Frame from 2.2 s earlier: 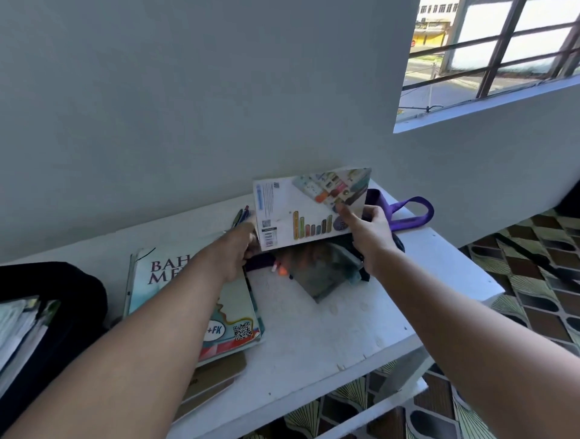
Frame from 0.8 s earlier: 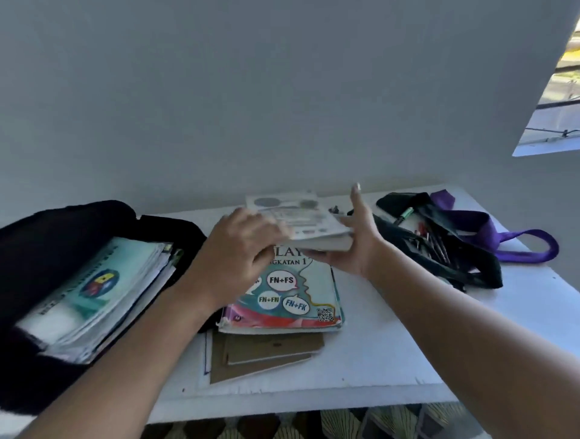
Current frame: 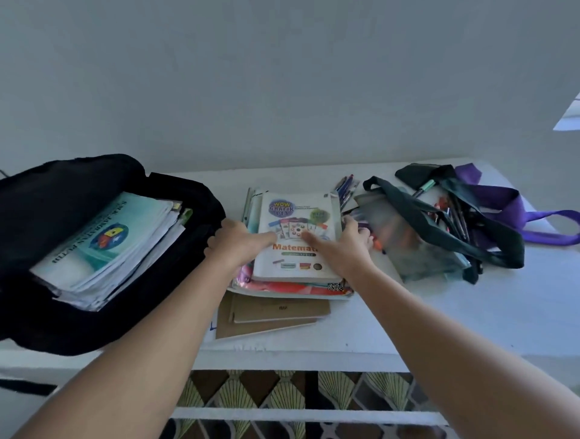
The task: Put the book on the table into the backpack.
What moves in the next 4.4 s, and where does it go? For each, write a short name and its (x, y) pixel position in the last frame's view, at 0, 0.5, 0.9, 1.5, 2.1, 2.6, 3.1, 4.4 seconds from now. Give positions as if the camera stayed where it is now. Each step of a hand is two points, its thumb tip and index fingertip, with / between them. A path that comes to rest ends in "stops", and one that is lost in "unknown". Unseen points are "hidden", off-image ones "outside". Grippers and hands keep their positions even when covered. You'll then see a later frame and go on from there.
white Matematik book: (297, 235) (304, 239) (310, 215) (317, 203) (280, 186) (219, 216) (172, 188) hidden
teal Bahasa Melayu textbook stack: (288, 286) (257, 237) (305, 132) (329, 123) (281, 120) (254, 165) (206, 241) (99, 215)
black backpack: (95, 244) (95, 244) (95, 244) (95, 244) (95, 244) (95, 244) (95, 244) (76, 248)
left hand: (285, 235)/(237, 233) (284, 242)/(267, 235) (274, 235)/(265, 204) (291, 202)/(251, 183) (256, 180)/(245, 165) (193, 191)/(192, 178) (38, 205)/(53, 204) (43, 210)/(52, 199)
right hand: (301, 231)/(344, 218) (303, 235)/(343, 209) (332, 207)/(329, 196) (328, 192)/(334, 177) (345, 179)/(373, 179) (283, 225)/(278, 213) (213, 205)/(215, 205) (77, 214)/(93, 223)

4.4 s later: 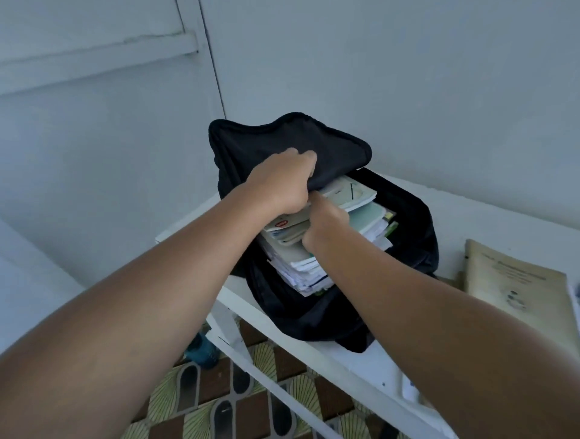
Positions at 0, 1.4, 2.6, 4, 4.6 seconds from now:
teal Bahasa Melayu textbook stack: (331, 201) (321, 216) stops
brown exercise book: (518, 294) outside outside outside outside
brown exercise book: (497, 397) (497, 397) (540, 327) outside outside
black backpack: (317, 231) outside stops
left hand: (298, 181)/(308, 174) (556, 302)/(550, 279) (536, 291)/(538, 272) outside outside
right hand: (309, 191)/(311, 202) outside/(573, 317) outside outside outside

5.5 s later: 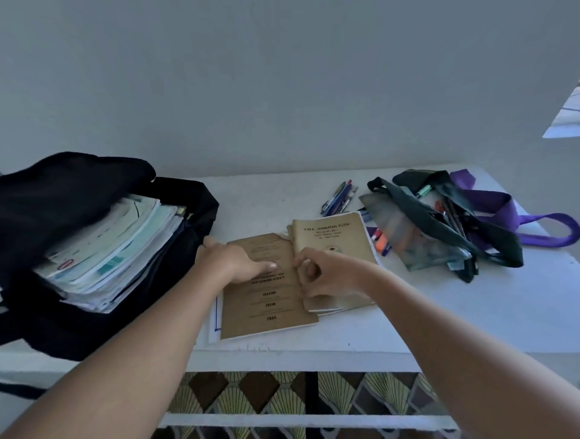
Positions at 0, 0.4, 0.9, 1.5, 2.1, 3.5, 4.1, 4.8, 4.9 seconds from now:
darker brown exercise book: (265, 285) (262, 268) (329, 212) (341, 255) (335, 257) (335, 257) hidden hidden hidden
white Buku Latihan exercise book: (215, 317) (215, 317) (215, 317) (215, 317) (253, 287) (345, 255) (332, 253) (292, 221) (293, 221)
left hand: (279, 262)/(232, 262) (251, 222)/(237, 216) (309, 241)/(316, 241) (316, 283)/(339, 281) (266, 288)/(245, 239) (335, 255)/(310, 238) (316, 237)/(306, 228) (292, 226)/(281, 208) (293, 224)/(282, 207)
right hand: (301, 293)/(294, 267) (295, 243)/(295, 265) (360, 198)/(341, 219) (358, 254)/(376, 216) (303, 284)/(302, 250) (365, 238)/(373, 219) (326, 229)/(359, 219) (304, 227)/(307, 214) (302, 227)/(303, 216)

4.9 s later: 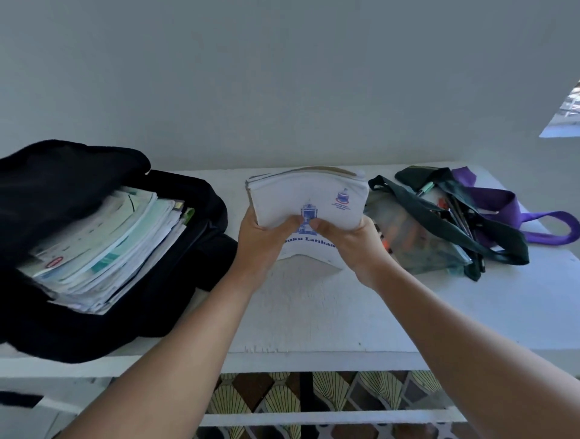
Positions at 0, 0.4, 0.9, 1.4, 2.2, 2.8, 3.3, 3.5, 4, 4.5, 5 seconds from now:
white Buku Latihan exercise book: (308, 217) (324, 187) (307, 220) (232, 201) (114, 209) (96, 193) (57, 228) hidden hidden hidden hidden
black backpack: (100, 249) (100, 249) (100, 249) (100, 249) (78, 250) (48, 238) (63, 239) (38, 243) (63, 247) (100, 244) (98, 218)
left hand: (302, 220)/(290, 202) (295, 205)/(278, 206) (277, 205)/(268, 184) (139, 175)/(121, 176) outside (13, 198)/(26, 179) outside (24, 225)/(27, 215) (26, 282)/(46, 275) outside (65, 255)/(65, 259)
right hand: (311, 223)/(313, 211) (325, 190)/(328, 188) (327, 208)/(334, 196) (260, 208)/(250, 208) (160, 208)/(164, 209) (68, 204)/(90, 201) (69, 182)/(85, 168) outside (128, 242)/(122, 251) (76, 343)/(85, 248) (186, 252)/(163, 199)

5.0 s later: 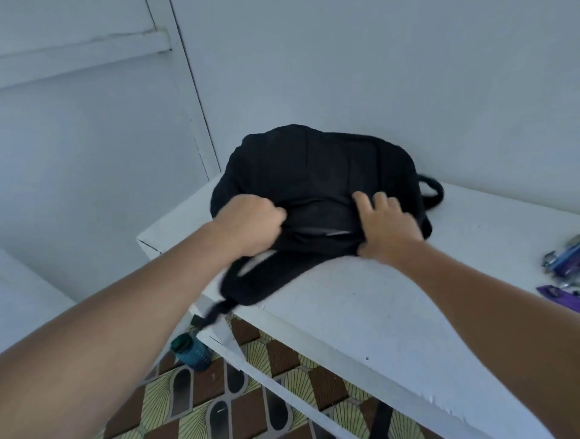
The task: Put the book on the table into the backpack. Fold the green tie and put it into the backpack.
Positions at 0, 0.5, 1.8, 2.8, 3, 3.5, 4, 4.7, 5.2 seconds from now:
black backpack: (313, 195) (323, 194) (330, 203) stops
dark green tie: outside outside outside outside outside outside outside (518, 261) (526, 262)
left hand: (276, 218)/(271, 220) (386, 244)/(359, 239) outside outside outside outside outside (491, 264)/(460, 256) (469, 253)/(436, 233)
right hand: (360, 251)/(358, 192) (414, 235)/(415, 193) outside outside outside outside outside (575, 287)/(579, 276) outside

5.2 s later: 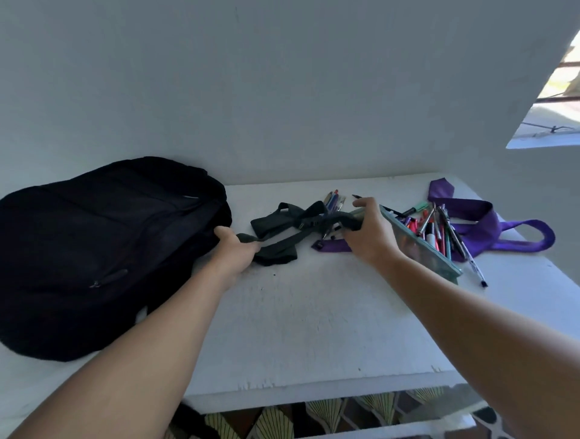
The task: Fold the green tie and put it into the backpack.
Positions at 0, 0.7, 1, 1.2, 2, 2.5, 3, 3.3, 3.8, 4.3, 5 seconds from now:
dark green tie: (292, 231) (289, 229) (301, 230) (309, 230) (320, 230) (307, 223) (320, 235) (301, 235) (298, 226) (288, 227) (284, 231)
left hand: (259, 240)/(233, 233) (260, 262)/(267, 262) (270, 207)/(265, 204) (300, 232)/(318, 224) (321, 204)/(322, 210) (202, 198)/(203, 179) (322, 247)/(312, 204) (279, 232)/(276, 242) (249, 201)/(259, 187) (266, 173)/(266, 187) (206, 207)/(203, 212)
right hand: (345, 229)/(353, 206) (344, 231)/(326, 218) (348, 231)/(327, 222) (350, 223)/(336, 205) (315, 234)/(313, 231) (350, 218)/(336, 217) (333, 217)/(325, 212) (329, 233)/(324, 205) (263, 255)/(287, 236) (263, 249)/(274, 215) (323, 239)/(341, 240)

